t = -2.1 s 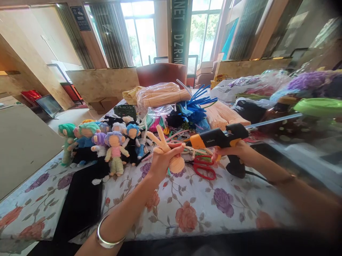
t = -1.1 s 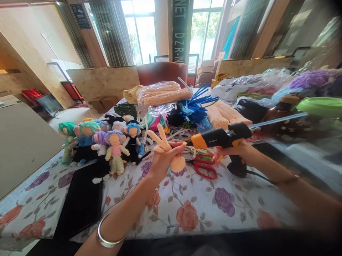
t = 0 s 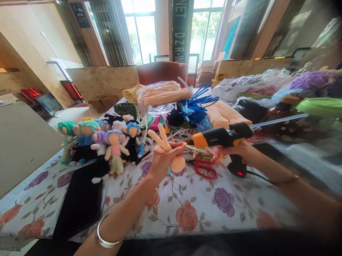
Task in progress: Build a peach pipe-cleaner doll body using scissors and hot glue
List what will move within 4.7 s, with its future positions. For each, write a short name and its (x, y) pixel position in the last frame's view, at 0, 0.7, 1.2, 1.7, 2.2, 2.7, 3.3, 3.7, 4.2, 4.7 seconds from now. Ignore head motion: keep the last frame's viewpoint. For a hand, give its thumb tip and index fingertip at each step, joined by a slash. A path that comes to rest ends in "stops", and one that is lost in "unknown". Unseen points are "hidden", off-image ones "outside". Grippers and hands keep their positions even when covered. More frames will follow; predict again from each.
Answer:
peach pipe-cleaner doll body: (169, 149) (167, 149) (169, 150) (162, 147) (163, 149) (170, 150) (172, 151) (177, 154) (179, 156) (180, 157)
black and orange hot glue gun: (226, 137) (243, 125) (234, 133) stops
left hand: (187, 146)/(184, 146) (184, 144)/(181, 144) (186, 145)/(183, 145) (176, 140)/(175, 139) (179, 142)/(178, 142) (186, 144)/(184, 146) (190, 149)/(187, 149) (194, 154)/(192, 156) (197, 159)/(195, 161) (198, 160)/(196, 163)
right hand: (217, 152)/(219, 151) (228, 134)/(229, 133) (221, 142)/(223, 137) unknown

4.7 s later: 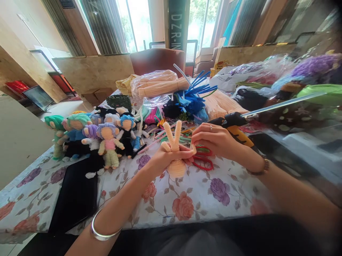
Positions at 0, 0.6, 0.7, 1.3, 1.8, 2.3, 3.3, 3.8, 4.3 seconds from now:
peach pipe-cleaner doll body: (175, 149) (173, 147) (172, 146) (169, 144) (168, 144) (168, 144) (171, 146) stops
left hand: (194, 152)/(192, 156) (191, 147)/(189, 147) (190, 145)/(188, 146) (186, 140)/(183, 143) (183, 140)/(183, 140) (185, 140)/(185, 137) (185, 139)/(185, 148) (185, 140)/(185, 142) (188, 142)/(183, 140)
right hand: (197, 140)/(192, 146) (190, 141)/(190, 145) (189, 141)/(189, 144) (187, 142)/(185, 141) (186, 142)/(187, 143) (186, 142)/(187, 143) (186, 141)/(186, 144) (185, 141)/(184, 145) (185, 142)/(183, 145)

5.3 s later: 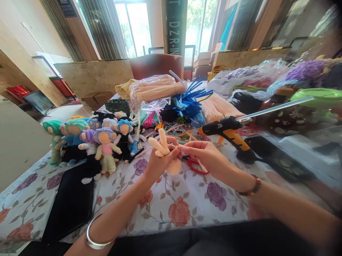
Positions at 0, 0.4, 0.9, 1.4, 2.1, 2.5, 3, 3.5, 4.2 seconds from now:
peach pipe-cleaner doll body: (166, 153) (166, 149) (165, 149) (165, 147) (172, 142) (172, 142) (185, 141) (173, 144) (163, 140)
red-handled scissors: (196, 164) (196, 164) (196, 164) (196, 164) (196, 164) (196, 164) (196, 164) (195, 163) (196, 153)
left hand: (183, 147)/(178, 145) (181, 143)/(178, 143) (178, 140)/(175, 147) (162, 132)/(173, 137) (177, 143)/(177, 145) (178, 142)/(177, 145) (178, 140)/(183, 141) (179, 141)/(181, 143) (166, 133)/(170, 141)
right hand: (181, 148)/(181, 150) (182, 147)/(178, 147) (182, 145)/(182, 143) (181, 147)/(180, 157) (180, 151)/(180, 140) (182, 146)/(186, 138) (191, 133)/(191, 122) (189, 154)/(194, 155) (191, 149)/(198, 155)

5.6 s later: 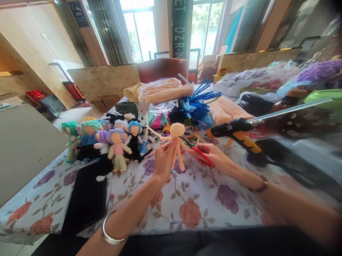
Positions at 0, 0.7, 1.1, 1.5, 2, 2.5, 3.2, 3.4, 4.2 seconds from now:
left hand: (180, 137)/(183, 147) (180, 138)/(183, 146) (180, 138)/(183, 149) (179, 140)/(181, 153) (178, 140)/(178, 154) (179, 140)/(178, 156) (178, 140)/(180, 154) (178, 140)/(179, 154) (177, 138)/(182, 144)
right hand: (189, 152)/(197, 158) (189, 150)/(197, 160) (189, 152)/(197, 159) (187, 155)/(196, 160) (188, 154)/(198, 166) (193, 158)/(196, 167) (199, 164)/(200, 167) (200, 164)/(200, 167) (188, 150)/(197, 162)

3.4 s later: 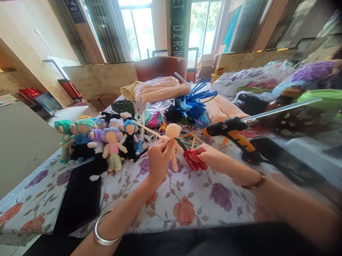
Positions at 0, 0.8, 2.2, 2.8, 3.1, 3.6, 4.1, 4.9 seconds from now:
peach pipe-cleaner doll body: (172, 145) (170, 143) (184, 147) (191, 151) (192, 154) (190, 154) (185, 150) (176, 144)
red-handled scissors: (192, 157) (191, 154) (205, 134) (208, 135) (207, 136) (206, 136) (204, 146) (199, 151)
left hand: (173, 139)/(174, 154) (172, 137)/(177, 143) (189, 147)/(189, 146) (196, 157)/(189, 141) (198, 160)/(190, 128) (196, 160)/(189, 128) unknown
right hand: (195, 163)/(195, 166) (182, 149)/(192, 161) (192, 137)/(199, 137) (195, 134)/(204, 143) (195, 135)/(202, 143) (193, 133)/(200, 141) (193, 154)/(209, 154) (185, 157)/(204, 158)

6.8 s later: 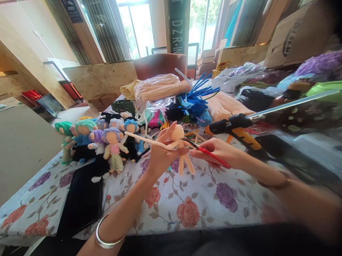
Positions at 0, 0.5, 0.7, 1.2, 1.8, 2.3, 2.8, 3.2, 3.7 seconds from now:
peach pipe-cleaner doll body: (181, 146) (177, 148) (177, 149) (178, 150) (178, 149) (181, 149) (184, 149) (181, 145) (174, 144)
red-handled scissors: (205, 152) (200, 156) (200, 157) (201, 158) (200, 157) (212, 156) (208, 157) hidden hidden
left hand: (188, 150)/(178, 121) (183, 152)/(180, 128) (183, 152)/(179, 127) (184, 153)/(180, 126) (184, 152)/(181, 126) (187, 153)/(176, 122) (192, 153)/(178, 121) (189, 146)/(173, 120) (181, 143)/(168, 124)
right hand: (189, 156)/(211, 162) (189, 158)/(205, 168) (193, 161)/(207, 169) (205, 164)/(207, 169) (199, 165)/(205, 169) (202, 161)/(213, 166) (197, 141)/(202, 155) (183, 143)/(185, 154) (177, 140)/(176, 150)

